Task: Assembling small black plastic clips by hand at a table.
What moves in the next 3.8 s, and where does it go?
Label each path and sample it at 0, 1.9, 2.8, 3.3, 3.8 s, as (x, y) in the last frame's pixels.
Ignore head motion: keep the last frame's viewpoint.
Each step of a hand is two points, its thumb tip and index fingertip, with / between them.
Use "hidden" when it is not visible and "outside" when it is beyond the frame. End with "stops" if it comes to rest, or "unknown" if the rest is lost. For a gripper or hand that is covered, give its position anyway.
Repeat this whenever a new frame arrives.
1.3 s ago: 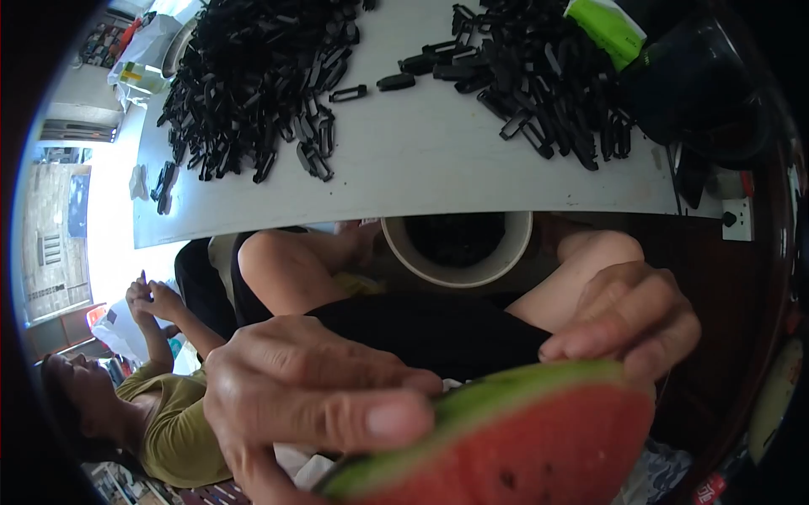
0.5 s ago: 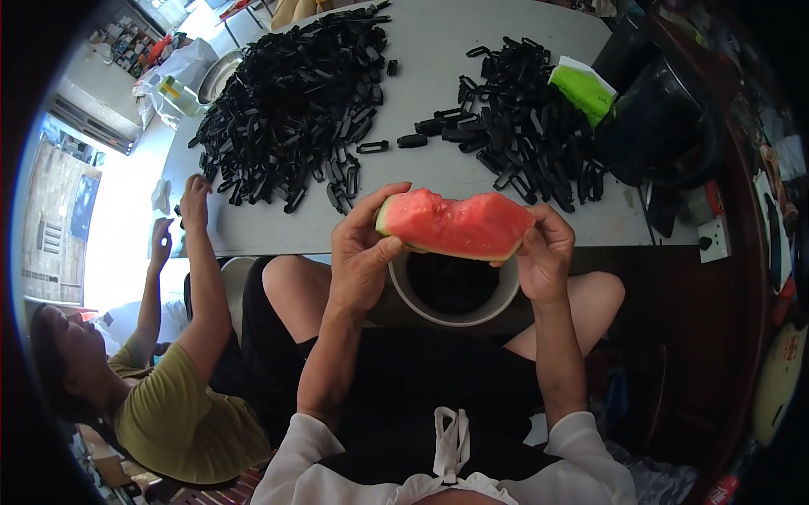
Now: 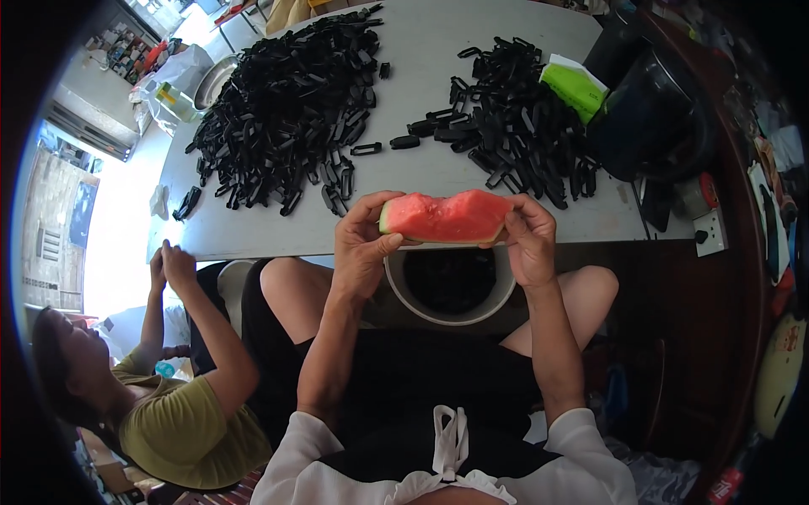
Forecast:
watermelon slice: (446, 217) (397, 195) stops
black plastic clip: hidden (468, 149) (457, 136) (469, 279) hidden
left hand: (406, 237)/(401, 194) (376, 222)/(360, 198) (380, 231)/(365, 203) (369, 226)/(355, 200) (372, 229)/(358, 203)
right hand: (512, 210)/(498, 204) (477, 151)/(476, 141) (469, 136)/(470, 124) (476, 288)/(466, 266) (496, 129)/(507, 121)

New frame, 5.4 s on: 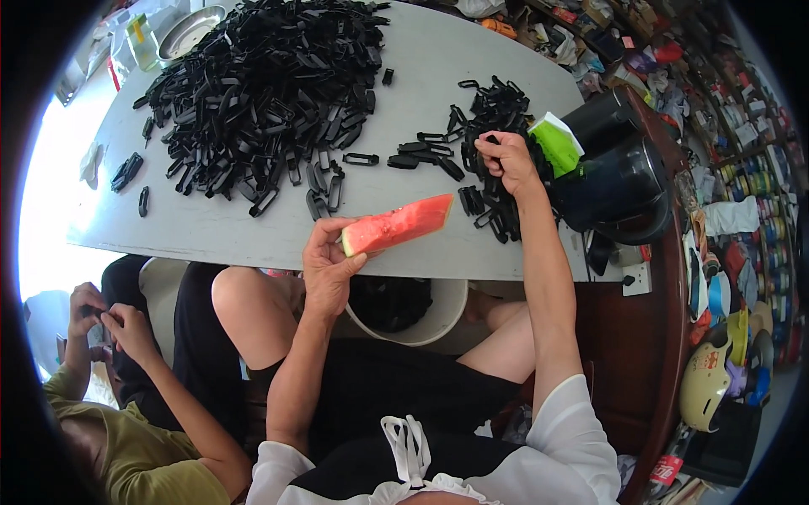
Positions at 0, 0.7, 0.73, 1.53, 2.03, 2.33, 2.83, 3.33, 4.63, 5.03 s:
watermelon slice: (397, 226) (395, 226) (393, 226) (397, 225) (391, 215) (419, 243) (523, 386) (557, 435) (551, 281) (560, 260)
black plastic clip: (492, 143) (487, 241) (482, 256) hidden hidden hidden hidden hidden hidden hidden
left hand: (369, 255)/(351, 222) (368, 255)/(351, 221) (368, 255)/(351, 221) (365, 254)/(346, 220) (358, 240)/(342, 208) (381, 271)/(363, 232) (436, 404)/(431, 358) (477, 484)/(494, 463) (517, 288)/(519, 259) (529, 269)/(539, 246)
right hand: (474, 143)/(480, 144) (492, 242)/(480, 223) (486, 265)/(475, 245) (475, 211)/(478, 203) (491, 206)/(494, 203) (490, 240)/(490, 232) (557, 368)/(553, 346) (572, 417)/(578, 404) (589, 287)/(570, 292) (592, 261)/(574, 265)

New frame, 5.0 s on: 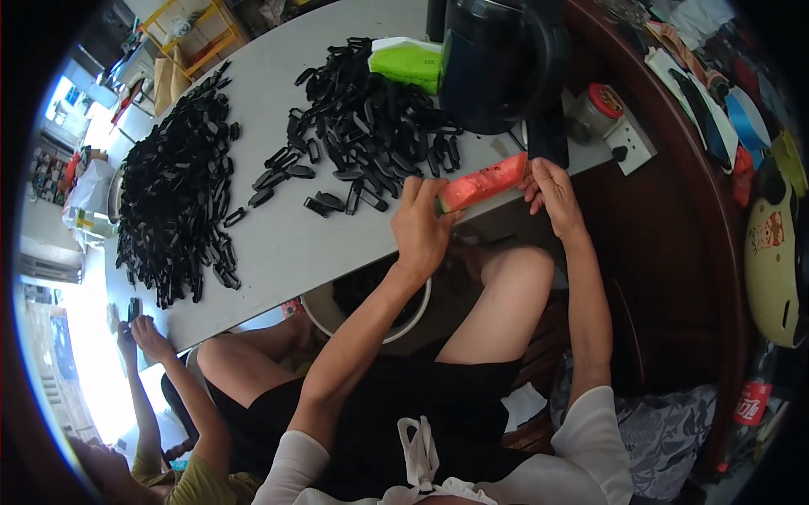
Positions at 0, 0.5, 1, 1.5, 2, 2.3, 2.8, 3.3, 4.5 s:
black plastic clip body: (316, 207) (316, 207) (318, 213) (274, 230) (271, 255) (263, 257) (284, 263) stops
black plastic clip frame: (373, 199) (373, 199) (371, 195) (370, 190) (293, 240) (301, 228) (304, 246) (306, 245) (286, 263)
left hand: (454, 214)/(442, 184) (368, 224)/(366, 200) (314, 226)/(307, 207) (277, 246)/(279, 230) (254, 247)/(280, 239) (248, 237)/(278, 239) (269, 239)/(296, 252) (275, 238)/(300, 251) (258, 245)/(284, 250)
right hand: (536, 160)/(520, 176) (485, 183)/(486, 170) (362, 191)/(362, 187) (377, 192)/(381, 178) (298, 232)/(295, 228) (305, 236)/(310, 232) (303, 254)/(308, 239) (305, 253)/(312, 241) (289, 267)/(301, 256)

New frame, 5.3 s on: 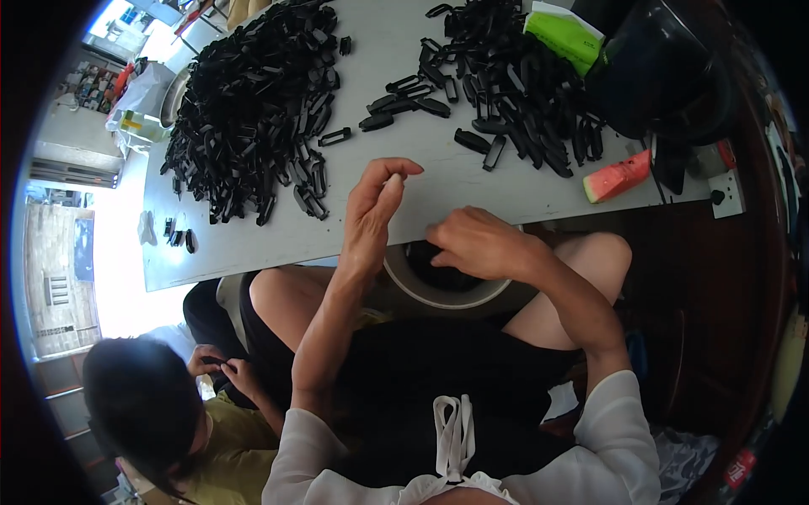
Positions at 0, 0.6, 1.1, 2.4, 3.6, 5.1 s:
black plastic clip body: (471, 141) (468, 149) (429, 175) (415, 258) hidden hidden
black plastic clip frame: (494, 153) (490, 160) (485, 170) (427, 249) hidden hidden
black plastic clip body: (377, 121) (377, 121) (377, 121) (377, 121) hidden (377, 228)
left hand: (402, 177)/(417, 171) (469, 157)/(473, 136) (424, 166)/(433, 155) (407, 226)/(425, 253) (395, 127)/(388, 107) (370, 209)/(397, 208)
right hand: (436, 258)/(453, 249) (502, 151)/(495, 146) (487, 176)/(486, 165) (444, 246)/(449, 249) (479, 186)/(482, 175) (499, 137)/(514, 117)

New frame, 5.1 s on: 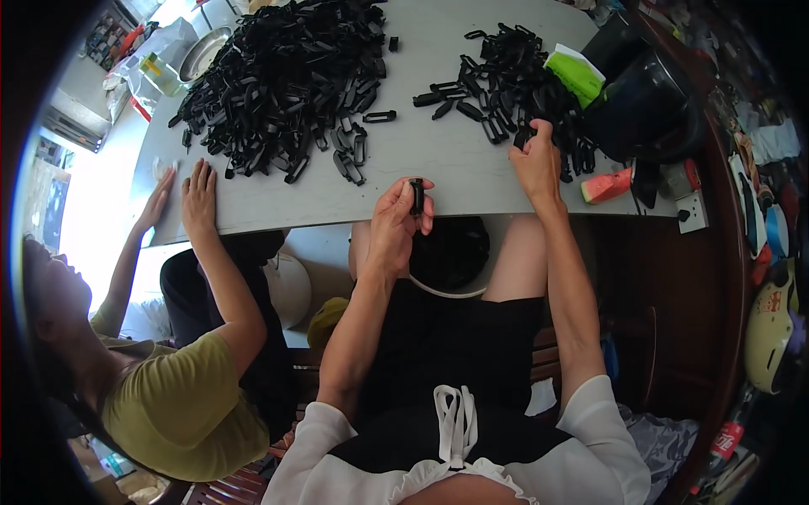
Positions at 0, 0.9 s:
black plastic clip body: (416, 196) (435, 222)
black plastic clip frame: (523, 136) (451, 211)
left hand: (408, 181)/(430, 186) (422, 199)/(445, 214)
right hand: (515, 144)/(528, 131) (453, 220)/(467, 217)

